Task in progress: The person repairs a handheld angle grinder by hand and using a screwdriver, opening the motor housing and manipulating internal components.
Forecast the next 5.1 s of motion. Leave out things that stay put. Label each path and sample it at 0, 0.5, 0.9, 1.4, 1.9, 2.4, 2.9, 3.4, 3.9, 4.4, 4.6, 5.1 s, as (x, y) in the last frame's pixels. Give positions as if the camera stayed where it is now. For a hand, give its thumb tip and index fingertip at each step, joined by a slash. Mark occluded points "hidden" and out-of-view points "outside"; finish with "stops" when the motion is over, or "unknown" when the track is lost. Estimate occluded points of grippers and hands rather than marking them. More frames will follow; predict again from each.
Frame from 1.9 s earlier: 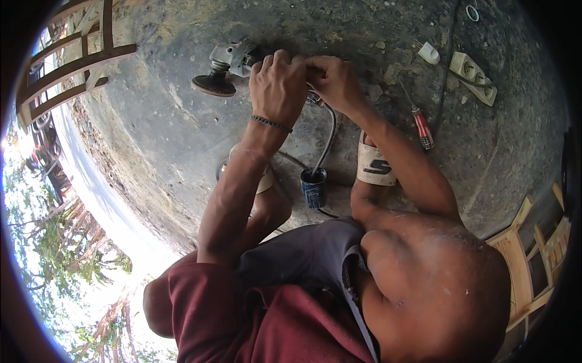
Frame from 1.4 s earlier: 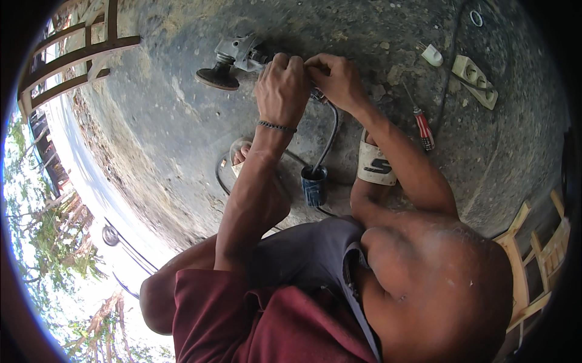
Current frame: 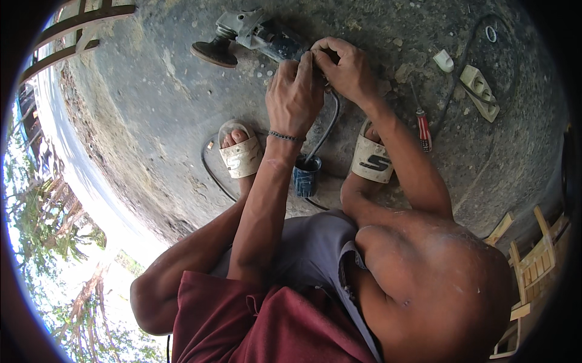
left hand: (315, 73)/(310, 55) (309, 70)/(309, 55) (299, 44)/(300, 37) (300, 46)/(308, 40) (305, 50)/(312, 42) (299, 43)/(296, 41) (299, 41)/(297, 36) (308, 39)/(306, 35) (293, 35)/(295, 27) (317, 115)/(314, 111) (326, 116)/(324, 111) (330, 115)/(329, 111)
right hand: (317, 54)/(315, 48) (317, 53)/(316, 48) (315, 53)/(316, 46) (321, 47)/(321, 47) (331, 50)/(330, 51) (328, 53)/(328, 52) (328, 55)/(327, 54) (327, 61)/(326, 61) (318, 51)/(315, 45) (315, 49)/(315, 46) (316, 49)/(318, 49) (318, 46)/(320, 51)

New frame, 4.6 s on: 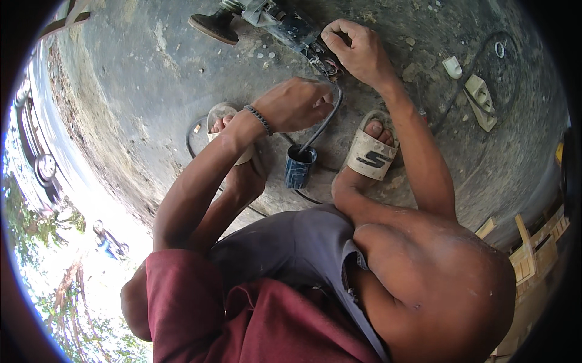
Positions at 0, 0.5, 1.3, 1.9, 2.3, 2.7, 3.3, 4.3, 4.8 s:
angle grinder: (284, 25) (284, 25) (284, 25) (284, 25) (284, 25) (284, 25) (284, 25) (272, 21) (294, 6)
left hand: (328, 106)/(326, 101) (332, 106)/(330, 101) (324, 107)/(326, 100) (325, 108)/(326, 101) (325, 109)/(325, 102) (316, 80)/(316, 74) (352, 83)/(333, 56) (326, 53)/(259, 35) (310, 57)/(271, 14)
right hand: (327, 35)/(327, 36) (329, 33)/(328, 38) (329, 39)/(329, 33) (326, 37)/(331, 32) (326, 37)/(330, 32) (336, 36)/(335, 30) (330, 39)/(333, 35) (318, 38)/(326, 37) (313, 46)/(318, 46)

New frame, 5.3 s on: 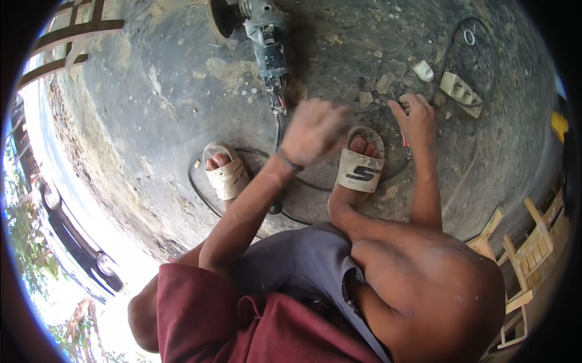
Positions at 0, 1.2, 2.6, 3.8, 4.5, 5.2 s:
flag-patterned screwdriver handle: (406, 145) hidden hidden (365, 96) (400, 38) (400, 38)
metal screwdriver shaft: hidden (407, 104) (376, 244) (376, 106) (376, 130) (355, 157)
left hand: (341, 128)/(347, 112) (402, 119)/(396, 124) (350, 250)/(323, 242) (359, 108)/(358, 87) (353, 126)/(361, 113) (333, 155)/(335, 151)
right hand: (395, 101)/(403, 102) (416, 86)/(403, 93) (361, 257)/(397, 238) (380, 119)/(375, 103) (376, 147)/(377, 133) (371, 164)/(371, 157)

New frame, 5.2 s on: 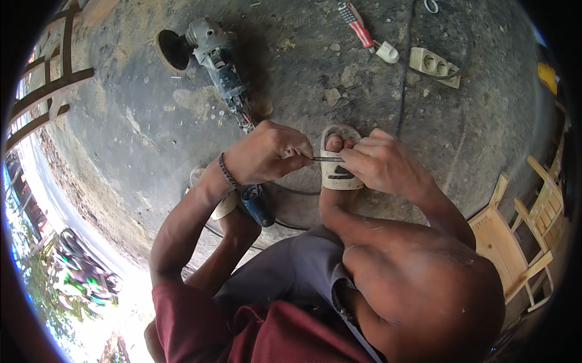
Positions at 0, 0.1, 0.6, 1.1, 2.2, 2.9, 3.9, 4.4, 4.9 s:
metal screwdriver shaft: (328, 159) (331, 156) (338, 145) (322, 157) (272, 90) (260, 91) (255, 89) (254, 89) (266, 84)
left hand: (307, 161)/(308, 157) (304, 155)/(306, 152) (320, 159)/(323, 138) (305, 165)/(306, 153) (284, 118)/(254, 101) (291, 114)/(253, 99) (291, 114)/(250, 95) (299, 104)/(254, 93) (245, 107)/(237, 103)
right hand: (350, 162)/(348, 155) (351, 163)/(349, 156) (358, 155)/(351, 137) (327, 168)/(329, 161) (274, 94)/(269, 83) (270, 90)/(264, 83) (264, 87)/(261, 82) (260, 81)/(265, 75) (268, 86)/(270, 80)

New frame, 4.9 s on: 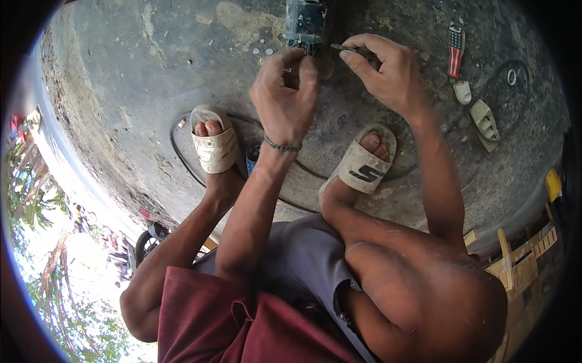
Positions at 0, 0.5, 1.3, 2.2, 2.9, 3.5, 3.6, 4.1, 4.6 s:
metal screwdriver shaft: (344, 48) (348, 56) hidden hidden hidden (344, 68) (358, 68) (361, 88) (363, 105)
left hand: (306, 59)/(296, 50) (281, 49)/(275, 43) (275, 44)/(269, 38) (270, 43)/(266, 37) (269, 40)/(265, 34) (271, 39)/(266, 33) (271, 38)/(267, 34) (269, 28)/(266, 36) (277, 25)/(271, 23)
right hand: (346, 53)/(348, 46) (328, 55)/(319, 54) (325, 50)/(325, 53) (329, 49)/(327, 54) (330, 50)/(337, 61) (332, 61)/(326, 65) (340, 76)/(334, 72) (422, 101)/(426, 94) (420, 104)/(425, 98)

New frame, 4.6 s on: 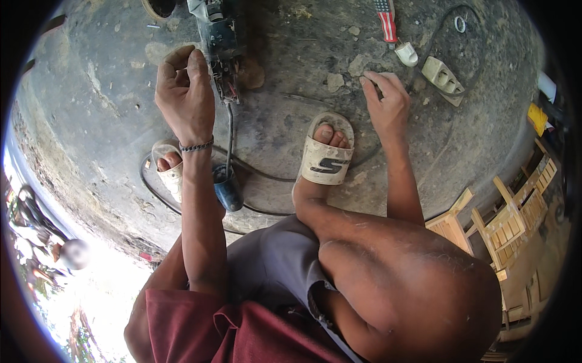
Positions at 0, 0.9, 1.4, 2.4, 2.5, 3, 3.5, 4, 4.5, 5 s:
left hand: (196, 52)/(193, 50) (331, 103)/(327, 88) (318, 98)/(316, 89) (311, 95)/(311, 83) (303, 95)/(303, 81) (209, 66)/(212, 59) (216, 57)/(223, 53) (224, 68)/(222, 61) (238, 71)/(231, 55) (237, 68)/(234, 56)
right hand: (365, 80)/(368, 72) (343, 99)/(346, 89) (337, 93)/(335, 80) (329, 83)/(324, 84) (321, 84)/(317, 85) (263, 53)/(263, 56) (286, 52)/(285, 49) (254, 54)/(255, 54) (253, 59)/(254, 57) (252, 59)/(251, 58)

